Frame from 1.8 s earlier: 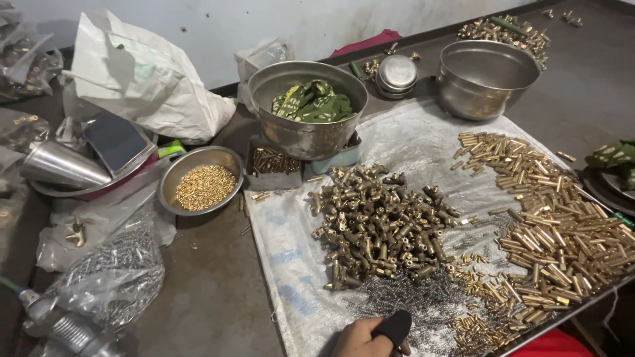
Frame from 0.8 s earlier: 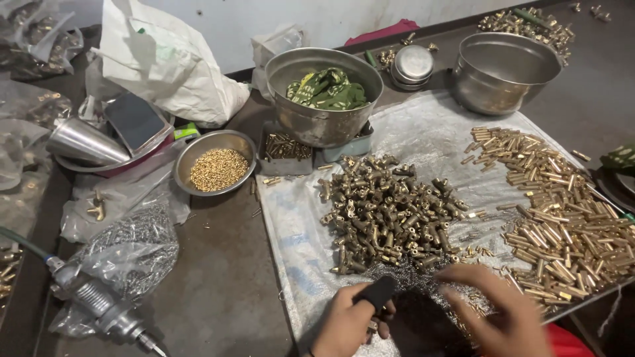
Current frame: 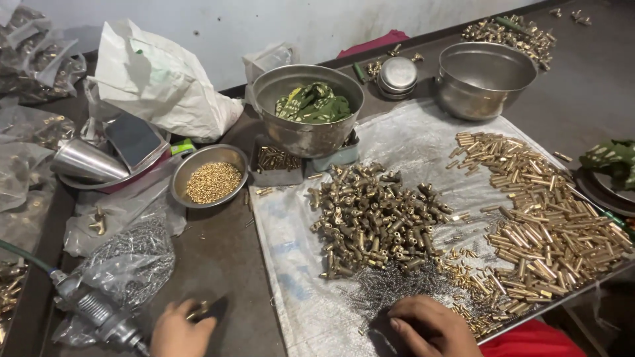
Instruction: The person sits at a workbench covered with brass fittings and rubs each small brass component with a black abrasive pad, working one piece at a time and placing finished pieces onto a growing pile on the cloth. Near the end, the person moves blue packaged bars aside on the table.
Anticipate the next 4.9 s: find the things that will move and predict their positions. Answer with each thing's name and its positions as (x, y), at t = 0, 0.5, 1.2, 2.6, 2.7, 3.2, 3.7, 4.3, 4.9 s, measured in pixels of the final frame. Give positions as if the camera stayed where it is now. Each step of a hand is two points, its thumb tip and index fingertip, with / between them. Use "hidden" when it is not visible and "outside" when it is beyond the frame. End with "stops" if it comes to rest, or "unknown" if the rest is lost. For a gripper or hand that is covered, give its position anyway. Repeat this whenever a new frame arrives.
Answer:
black abrasive pad: (215, 309) (192, 313) (400, 306) (398, 334) (397, 332) (401, 329) (398, 330) (393, 310) (409, 323)
brass fitting: (197, 311) (173, 318) (179, 333) stops
brass fitting: hidden hidden (435, 249) (392, 319) (391, 316) (395, 315) (392, 312) (384, 297) (402, 308)
left hand: (209, 320)/(195, 303) (194, 325)/(167, 300) (405, 311)/(411, 302) (398, 335)/(399, 316) (396, 335)/(399, 312) (396, 333)/(411, 316) (399, 334)/(412, 314) (399, 312)/(407, 301) (400, 334)/(415, 309)
right hand: (397, 324)/(396, 316) (398, 323)/(396, 315) (440, 253)/(437, 241) (461, 229)/(459, 222) (462, 228)/(464, 222) (467, 223)/(469, 217) (404, 308)/(404, 298) (477, 278)/(485, 268) (476, 274)/(482, 264)

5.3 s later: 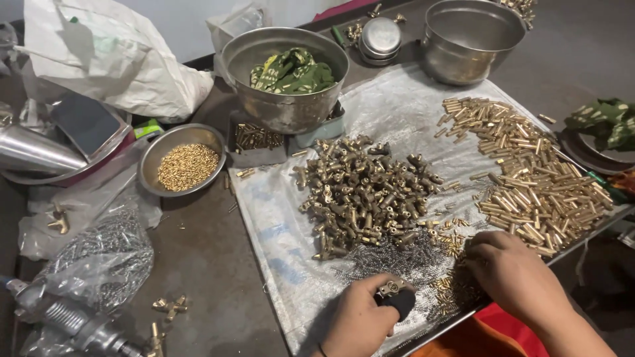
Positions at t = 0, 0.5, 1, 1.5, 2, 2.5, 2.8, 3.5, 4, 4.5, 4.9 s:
black abrasive pad: (400, 301) (399, 301) (400, 301) (397, 297) (408, 312) (405, 316) (387, 290) (381, 274) (395, 234) (394, 223) (431, 257)
brass fitting: (390, 289) (390, 287) (391, 287) (390, 281) (403, 290) (406, 293) (390, 310) (385, 294) (408, 255) (401, 241) (441, 287)
left hand: (394, 312)/(406, 285) (396, 309)/(410, 288) (392, 312)/(405, 282) (391, 304)/(400, 278) (401, 317)/(414, 299) (406, 314)/(412, 312) (394, 291)/(405, 299) (387, 266)/(399, 295) (399, 228)/(416, 258) (400, 215)/(413, 245) (434, 245)/(452, 263)
right hand: (466, 267)/(467, 250) (468, 265)/(468, 250) (433, 300)/(423, 275) (422, 274)/(415, 262) (424, 282)/(419, 275) (422, 302)/(415, 287) (448, 246)/(441, 233) (449, 226)/(450, 218) (436, 266)/(435, 249) (437, 238)/(432, 228) (446, 265)/(433, 259)

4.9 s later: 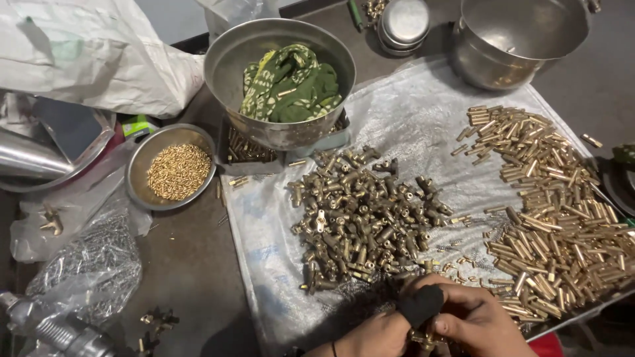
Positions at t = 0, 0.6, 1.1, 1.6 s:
black abrasive pad: (421, 304) (391, 299) (376, 287) (375, 284)
brass fitting: (427, 340) (400, 325) (391, 317) (389, 306)
left hand: (425, 295)/(443, 313) (400, 292)/(411, 333) (380, 274)/(403, 327) (381, 277)/(397, 311)
right hand: (435, 319)/(423, 304) (476, 272)/(472, 261) (455, 264)/(461, 257) (427, 315)/(426, 300)

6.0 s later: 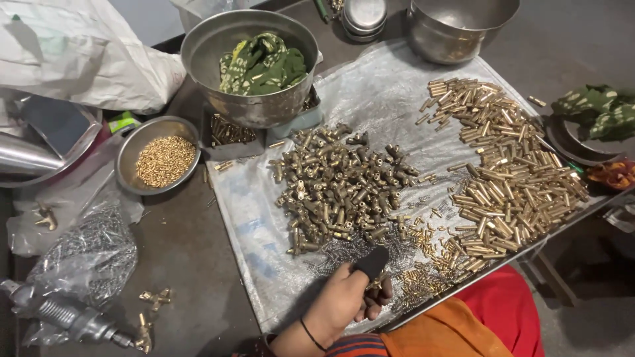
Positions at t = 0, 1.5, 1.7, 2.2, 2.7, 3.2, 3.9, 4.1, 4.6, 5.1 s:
black abrasive pad: (371, 263) (395, 315) (370, 277) (369, 264) (377, 281) (369, 275) (375, 278) (376, 280) (375, 279) (364, 267)
brass fitting: (375, 286) hidden hidden hidden (157, 345) stops
brass fitting: hidden (408, 175) (408, 175) (361, 251) (371, 268) (362, 259) (369, 265) (371, 266) (370, 264) hidden
left hand: (375, 261)/(386, 291) (381, 315)/(395, 295) (369, 290)/(380, 280) (363, 272)/(369, 247) (369, 287)/(387, 272) (366, 279)/(382, 267) (370, 283)/(382, 266) (369, 283)/(385, 266) (369, 283)/(381, 267) (367, 265)/(376, 275)

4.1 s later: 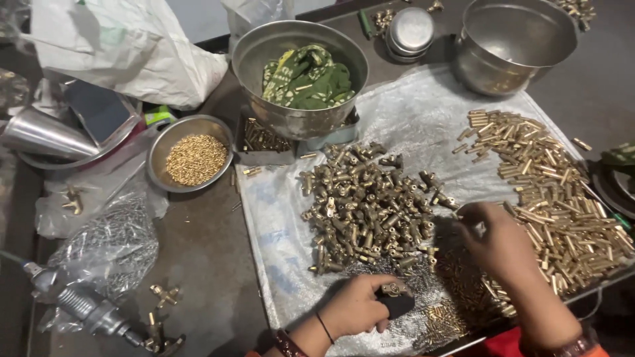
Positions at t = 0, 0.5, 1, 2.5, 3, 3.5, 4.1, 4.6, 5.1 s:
black abrasive pad: (398, 304) (396, 303) (386, 290) (390, 268) (396, 278) (400, 277) (410, 294) (414, 298) (406, 302)
brass fitting: (394, 290) (393, 287) hidden (397, 299) (400, 311) (404, 308) hidden hidden hidden
brass fitting: (444, 200) (444, 200) (444, 200) (444, 200) (444, 200) (444, 197) (407, 270) (413, 280) (404, 274)
left hand: (390, 307)/(408, 291) (390, 307)/(403, 292) (391, 289)/(398, 299) (393, 268)/(402, 285) (399, 283)/(409, 294) (405, 277)/(408, 302) (418, 288)/(424, 282) (415, 301)/(427, 282) (412, 302)/(421, 285)
right hand: (452, 229)/(457, 216) (411, 274)/(406, 265) (406, 293)/(404, 278) (418, 303)/(415, 286) (419, 315)/(415, 295) (444, 206)/(447, 189) (437, 221)/(434, 202) (430, 279)/(426, 273) (428, 282)/(425, 274)

